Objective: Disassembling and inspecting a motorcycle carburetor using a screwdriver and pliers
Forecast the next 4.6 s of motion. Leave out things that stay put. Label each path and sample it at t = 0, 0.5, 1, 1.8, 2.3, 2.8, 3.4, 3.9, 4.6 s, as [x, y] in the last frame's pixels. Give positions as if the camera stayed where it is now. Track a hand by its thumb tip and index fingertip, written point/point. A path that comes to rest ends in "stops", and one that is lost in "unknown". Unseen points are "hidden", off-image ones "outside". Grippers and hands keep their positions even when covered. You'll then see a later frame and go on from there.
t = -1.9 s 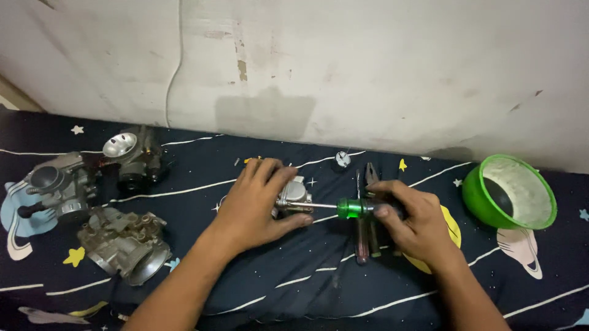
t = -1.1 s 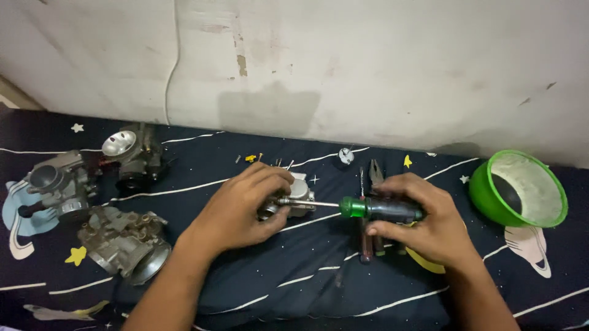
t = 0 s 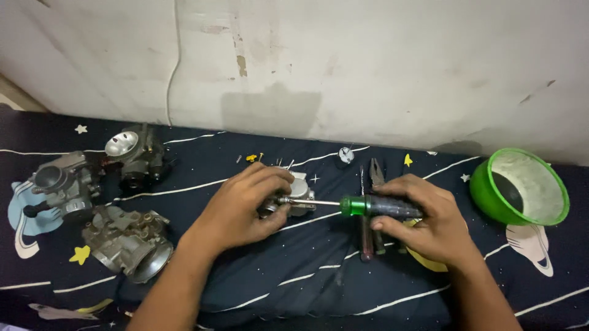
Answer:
left hand: [286, 209]/[289, 195] [285, 220]/[288, 185] stops
right hand: [370, 221]/[376, 193] [370, 225]/[374, 195] [377, 212]/[377, 195] [379, 223]/[380, 188] [375, 221]/[375, 186] [374, 219]/[376, 182] [374, 222]/[375, 187] [374, 220]/[377, 181] [364, 224]/[375, 191]

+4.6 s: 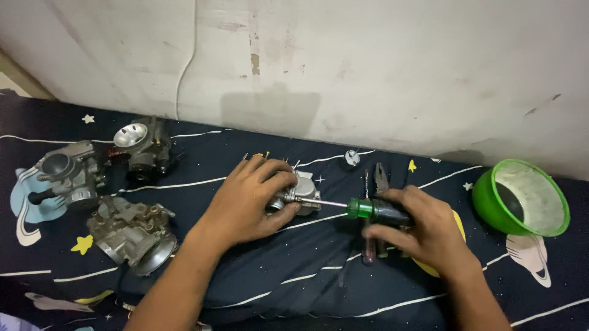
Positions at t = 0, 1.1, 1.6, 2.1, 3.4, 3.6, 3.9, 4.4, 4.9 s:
right hand: [370, 227]/[381, 195] [387, 220]/[385, 196] [386, 220]/[385, 190] [379, 226]/[390, 185] [382, 227]/[394, 186] [382, 230]/[396, 201] [395, 221]/[399, 182] [395, 220]/[390, 192] [388, 222]/[393, 193]

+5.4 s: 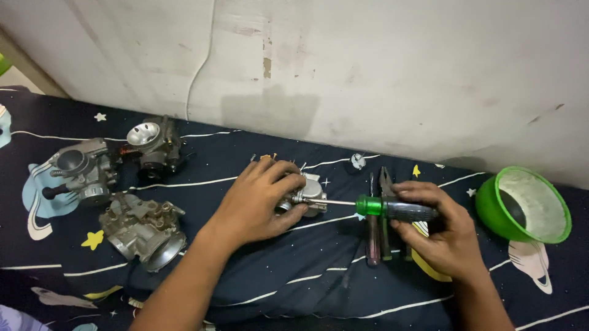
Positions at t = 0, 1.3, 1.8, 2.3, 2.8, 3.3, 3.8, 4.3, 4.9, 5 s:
green-handled screwdriver: [371, 206] [370, 204] [370, 207] [370, 209] [370, 208] [369, 210] [369, 209] [368, 209] [398, 192] [404, 194]
right hand: [393, 222]/[402, 199] [392, 220]/[397, 202] [395, 218]/[392, 193] [378, 230]/[392, 194] [387, 226]/[395, 189] [391, 221]/[390, 202] [386, 227]/[390, 192] [386, 223]/[388, 196] [402, 214]/[415, 183] [409, 218]/[423, 189]

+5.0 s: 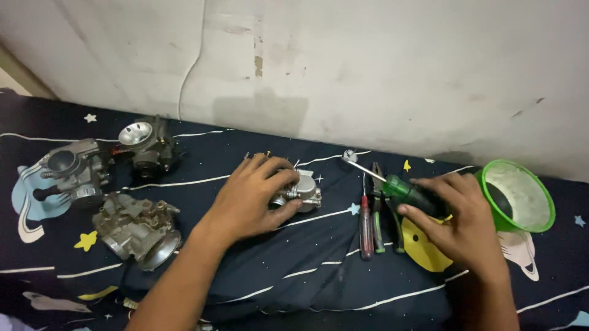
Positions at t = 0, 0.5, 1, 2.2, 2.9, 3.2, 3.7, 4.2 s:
green-handled screwdriver: [396, 188] [375, 217] [360, 223] [337, 220] [348, 248] stops
right hand: [402, 210]/[414, 182] [376, 243]/[388, 227] [353, 240]/[364, 217] [331, 231]/[359, 216] [300, 207]/[301, 194] [301, 203]/[298, 190] [302, 200]/[299, 193] [305, 199]/[302, 194]

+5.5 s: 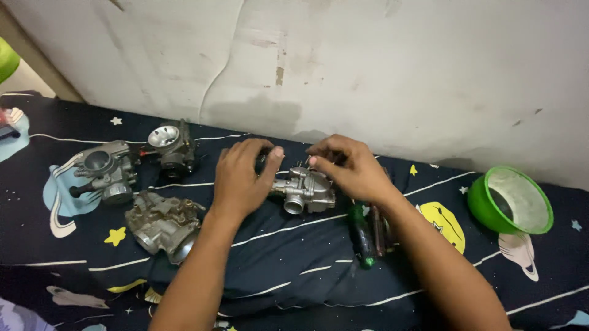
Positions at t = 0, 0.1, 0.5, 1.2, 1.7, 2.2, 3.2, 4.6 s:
small silver carburetor: [304, 190] [304, 190] [304, 190] [304, 190] [304, 190] [306, 189] [310, 192] [310, 214]
small carburetor screw: [308, 157] [303, 152] [294, 159] stops
left hand: [281, 154]/[273, 151] [280, 153]/[272, 151] [278, 160]/[272, 155] [274, 159]/[270, 155] [278, 160]/[274, 156] [310, 202]/[305, 166] [311, 218]/[309, 171] [317, 237]/[320, 196]
right hand: [311, 161]/[310, 155] [306, 155]/[305, 149] [296, 161]/[297, 162] [290, 160]/[292, 160] [298, 152]/[297, 152] [327, 179]/[323, 175] [331, 209]/[332, 194] [341, 215]/[334, 202]

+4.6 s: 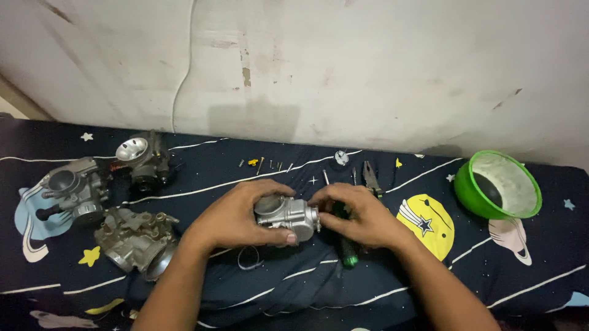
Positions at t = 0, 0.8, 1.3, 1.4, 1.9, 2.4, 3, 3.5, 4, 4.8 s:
green-handled screwdriver: [339, 211] [336, 212] [338, 212] [342, 210] [357, 200] [354, 203] [353, 200] [352, 197] [352, 194] [353, 199]
left hand: [291, 243]/[294, 199] [289, 234]/[294, 187] [296, 239]/[297, 194] [297, 238]/[297, 194] [296, 235]/[296, 194] [295, 232]/[297, 194] [298, 236]/[299, 195] [302, 229]/[296, 192] [300, 230]/[298, 194] [299, 234]/[297, 187]
right hand: [317, 218]/[309, 205] [330, 228]/[342, 206] [330, 232]/[342, 204] [338, 227]/[346, 202] [366, 201]/[345, 187] [363, 203]/[341, 194] [355, 193]/[347, 195] [343, 202]/[346, 204] [342, 206]/[346, 193] [357, 200]/[353, 197]

